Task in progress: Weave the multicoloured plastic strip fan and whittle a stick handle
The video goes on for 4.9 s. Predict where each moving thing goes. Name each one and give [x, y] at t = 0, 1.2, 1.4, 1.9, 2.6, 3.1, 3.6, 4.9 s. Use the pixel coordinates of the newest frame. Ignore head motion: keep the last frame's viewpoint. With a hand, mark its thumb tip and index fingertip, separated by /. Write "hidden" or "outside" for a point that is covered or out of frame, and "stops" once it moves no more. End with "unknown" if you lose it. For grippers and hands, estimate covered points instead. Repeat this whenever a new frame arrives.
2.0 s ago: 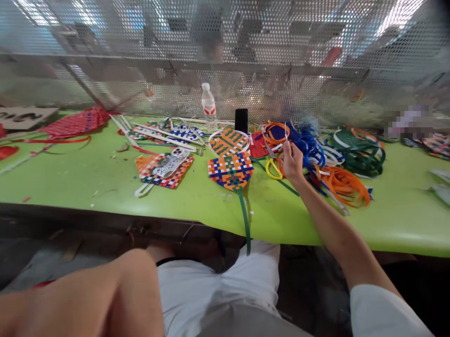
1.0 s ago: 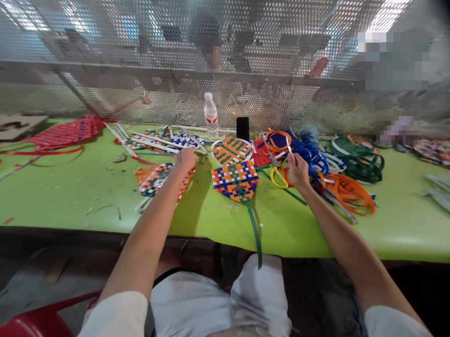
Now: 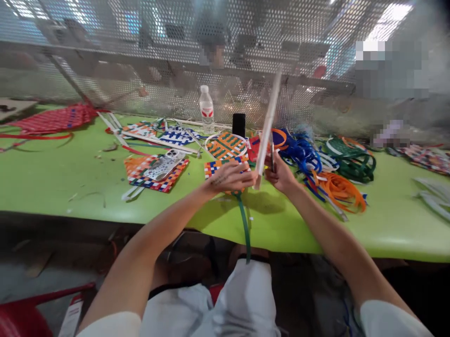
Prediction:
small whittling knife: [273, 154] [267, 162] [265, 166] [265, 165] [262, 166] [262, 167] [271, 159] [262, 167]
pale bamboo stick: [269, 127] [269, 127] [262, 128] [233, 103] [151, 89] [165, 130] hidden [164, 130]
pale bamboo stick: [159, 141] [159, 141] [159, 141] [159, 141] [159, 141] [159, 141] hidden [239, 126]
left hand: [249, 181]/[255, 188] [252, 165]/[244, 177] [251, 164]/[243, 176] [229, 145]/[229, 156] [162, 140]/[173, 144] [180, 151]/[183, 152] unknown
right hand: [273, 153]/[265, 162] [262, 164]/[264, 169] [260, 166]/[262, 171] [260, 166]/[261, 170] [258, 168]/[258, 171] [258, 168]/[258, 170] [260, 162]/[263, 165] [251, 172]/[252, 173]

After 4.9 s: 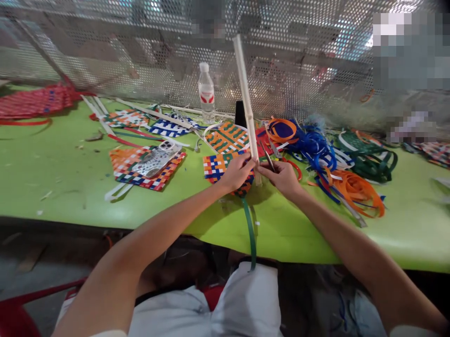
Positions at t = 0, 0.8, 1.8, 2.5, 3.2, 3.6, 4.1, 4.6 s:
small whittling knife: [270, 162] [268, 162] [273, 159] [288, 145] [280, 152] [287, 143] [277, 154] [270, 157]
pale bamboo stick: [247, 108] [259, 115] [267, 132] [266, 130] [264, 123] [259, 147] [272, 138] [274, 132]
left hand: [260, 156]/[253, 167] [256, 159]/[253, 168] [259, 160]/[252, 171] [255, 159]/[248, 169] [257, 155]/[247, 166] [254, 153]/[244, 163] [264, 164]/[253, 173] [261, 165]/[254, 174]
right hand: [258, 168]/[258, 169] [267, 164]/[275, 173] [272, 160]/[282, 169] [286, 150]/[287, 157] [280, 155]/[284, 164] [288, 150]/[289, 160] [277, 156]/[279, 166] [271, 158]/[276, 167]

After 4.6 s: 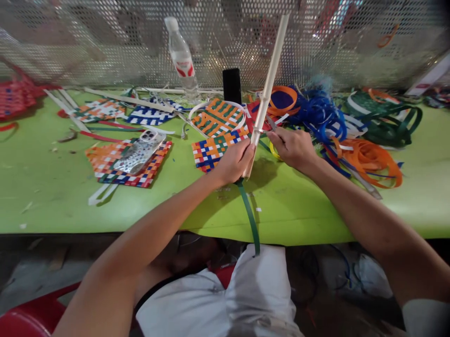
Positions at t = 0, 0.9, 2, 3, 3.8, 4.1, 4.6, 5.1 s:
small whittling knife: [267, 133] [269, 132] [274, 129] [274, 131] [279, 125] [281, 122] [259, 135] [258, 139]
pale bamboo stick: [266, 95] [271, 98] [269, 103] [274, 109] [266, 100] [278, 68] [267, 75] [268, 83]
left hand: [256, 143]/[249, 155] [257, 145]/[251, 157] [257, 144]/[251, 156] [260, 146]/[253, 159] [256, 139]/[252, 152] [252, 138]/[247, 150] [249, 134]/[245, 149] [250, 138]/[245, 150]
right hand: [268, 133]/[275, 144] [270, 133]/[281, 145] [273, 132]/[290, 141] [273, 132]/[288, 142] [279, 125]/[292, 137] [280, 127]/[290, 138] [262, 138]/[272, 150] [258, 141]/[266, 152]

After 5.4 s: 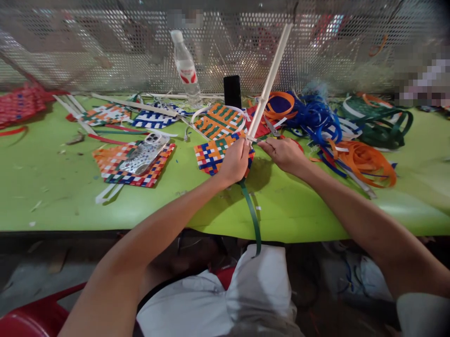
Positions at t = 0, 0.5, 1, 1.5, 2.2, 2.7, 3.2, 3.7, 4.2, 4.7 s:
small whittling knife: [257, 141] [288, 115] [259, 141] [286, 118] [268, 134] [280, 126] [270, 126] [270, 131] [271, 126] [273, 118]
pale bamboo stick: [266, 95] [266, 76] [273, 95] [277, 85] [266, 94] [260, 70] [275, 103] [272, 103] [266, 101] [263, 98]
left hand: [250, 139]/[246, 152] [246, 131]/[241, 147] [255, 142]/[247, 154] [253, 139]/[246, 153] [251, 139]/[243, 153] [243, 131]/[239, 146] [252, 141]/[249, 155] [253, 142]/[250, 156] [250, 140]/[249, 153] [248, 139]/[247, 153]
right hand: [259, 143]/[265, 151] [284, 121]/[290, 137] [260, 141]/[266, 151] [284, 124]/[287, 135] [266, 139]/[266, 143] [281, 130]/[282, 136] [274, 128]/[274, 140] [271, 131]/[271, 140] [271, 135]/[267, 127] [271, 131]/[271, 136]

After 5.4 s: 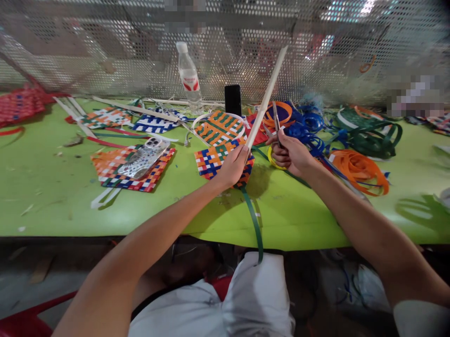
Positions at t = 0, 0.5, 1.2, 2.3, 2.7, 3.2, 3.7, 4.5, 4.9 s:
small whittling knife: [277, 124] [270, 128] [270, 121] [259, 138] [260, 138] [264, 136] [263, 128] [263, 132] [268, 130]
pale bamboo stick: [264, 107] [264, 108] [264, 110] [252, 94] [258, 96] [255, 102] [253, 110] stops
right hand: [277, 129]/[272, 142] [271, 137]/[270, 147] [274, 133]/[276, 151] [269, 145]/[279, 154] [267, 143]/[280, 154] [269, 140]/[287, 152] [272, 137]/[273, 151] [268, 135]/[281, 154] [269, 136]/[275, 149]

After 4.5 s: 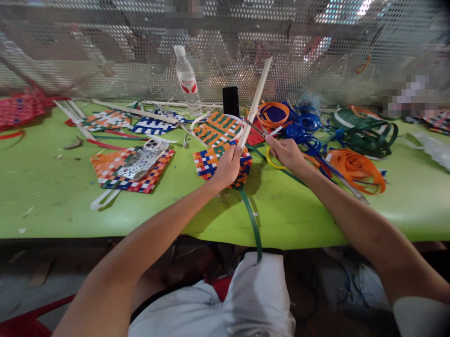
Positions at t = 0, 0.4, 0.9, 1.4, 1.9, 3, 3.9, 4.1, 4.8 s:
small whittling knife: [260, 132] [265, 131] [262, 137] [256, 145] [256, 149] [261, 144] [275, 133] [267, 141] [263, 149]
pale bamboo stick: [252, 112] [252, 112] [252, 112] [254, 111] [262, 108] [263, 119] [266, 120] [267, 117] [264, 115]
left hand: [243, 143]/[240, 159] [242, 142]/[239, 159] [243, 142]/[238, 159] [242, 144]/[239, 159] [246, 147]/[241, 160] [248, 145]/[246, 161] stops
right hand: [265, 135]/[279, 154] [266, 136]/[273, 149] [262, 145]/[262, 152] [258, 151]/[260, 153] [256, 153]/[262, 159] [260, 148]/[268, 156] [271, 139]/[276, 147] [267, 145]/[271, 152] [261, 152]/[266, 158]

